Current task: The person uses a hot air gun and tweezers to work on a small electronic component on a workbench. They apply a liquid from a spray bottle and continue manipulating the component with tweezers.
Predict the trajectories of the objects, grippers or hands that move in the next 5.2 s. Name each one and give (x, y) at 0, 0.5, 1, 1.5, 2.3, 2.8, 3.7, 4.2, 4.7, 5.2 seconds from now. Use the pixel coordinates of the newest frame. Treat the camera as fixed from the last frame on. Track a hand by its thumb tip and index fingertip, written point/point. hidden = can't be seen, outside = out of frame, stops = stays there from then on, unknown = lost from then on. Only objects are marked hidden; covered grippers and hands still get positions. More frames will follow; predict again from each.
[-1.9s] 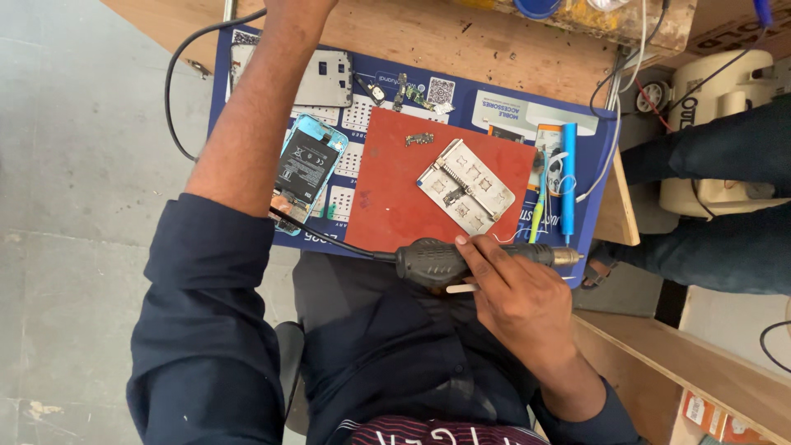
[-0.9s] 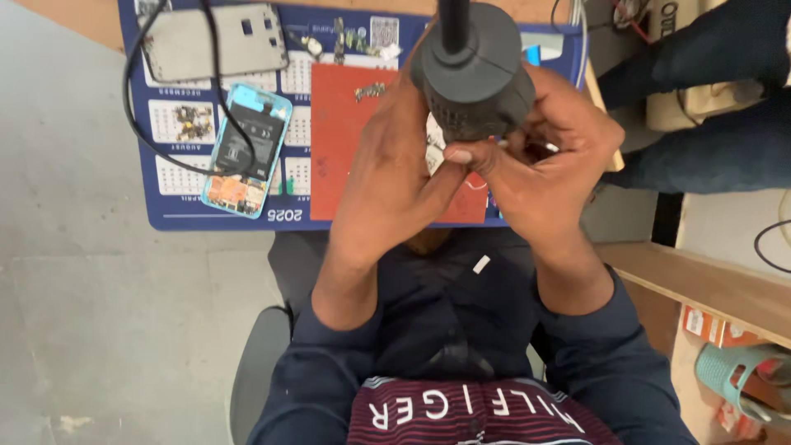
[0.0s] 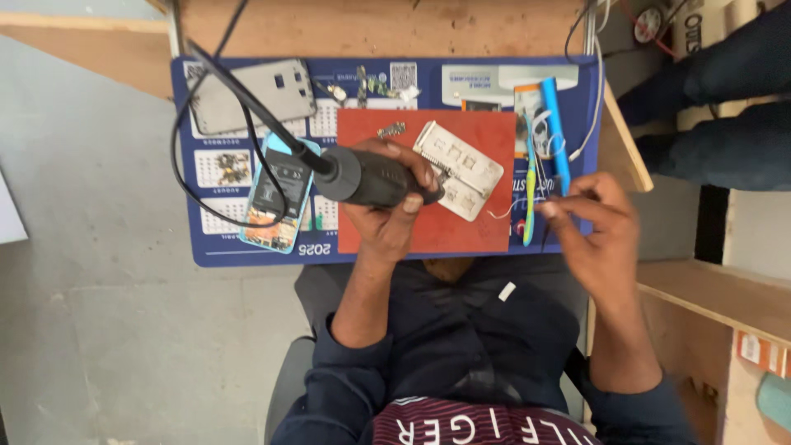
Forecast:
black hot air gun: (371, 180) (373, 180) (362, 186) (352, 191) stops
silver metal tweezers: (548, 200) (588, 173) (674, 115) (494, 214) (464, 224) stops
left hand: (421, 193)/(395, 152) (415, 193)/(388, 155) (406, 196)/(377, 155) (402, 199)/(368, 156) (403, 198)/(371, 151) stops
right hand: (549, 203)/(550, 197) (709, 160)/(707, 153) (684, 207)/(683, 172) (508, 233)/(498, 224) (489, 237)/(477, 243) stops

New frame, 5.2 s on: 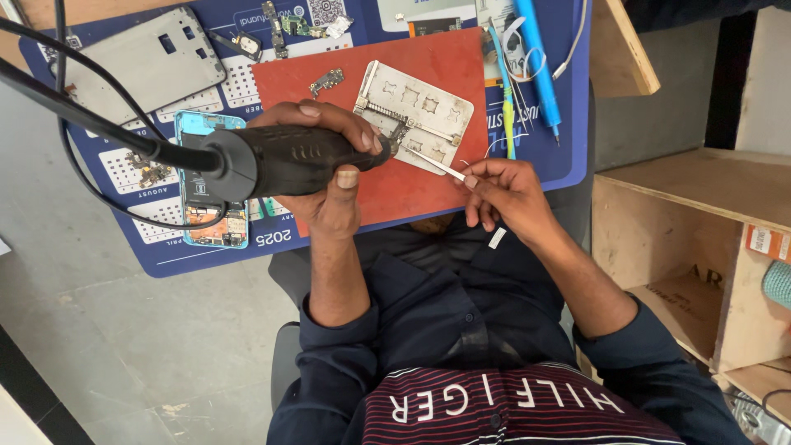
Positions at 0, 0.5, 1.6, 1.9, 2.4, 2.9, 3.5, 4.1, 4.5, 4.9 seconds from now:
black hot air gun: (297, 161) (296, 162) (301, 166) (302, 167) (300, 167) (301, 166) (299, 165) (313, 158) (308, 160) (306, 160)

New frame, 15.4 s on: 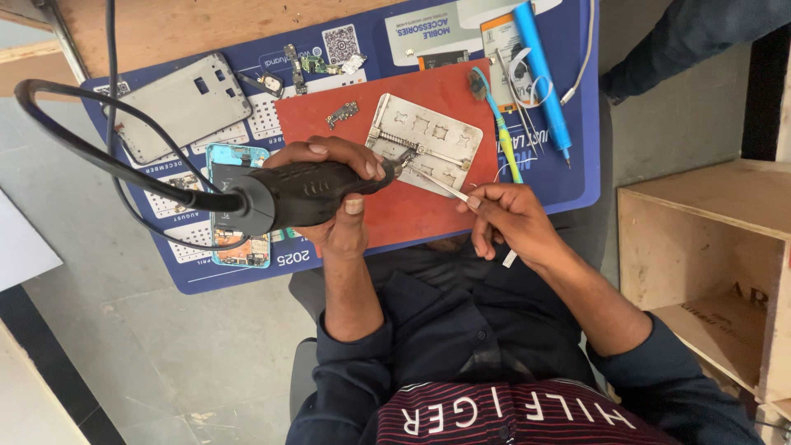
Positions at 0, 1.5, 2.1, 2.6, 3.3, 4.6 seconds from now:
silver metal tweezers: (446, 188) (446, 188) (446, 188) (442, 190) (433, 200) (433, 198)
right hand: (478, 200)/(463, 211) (477, 200)/(462, 212) (475, 200)/(461, 211) (471, 205)/(458, 214) (460, 221)/(449, 234) (458, 218)/(447, 231)

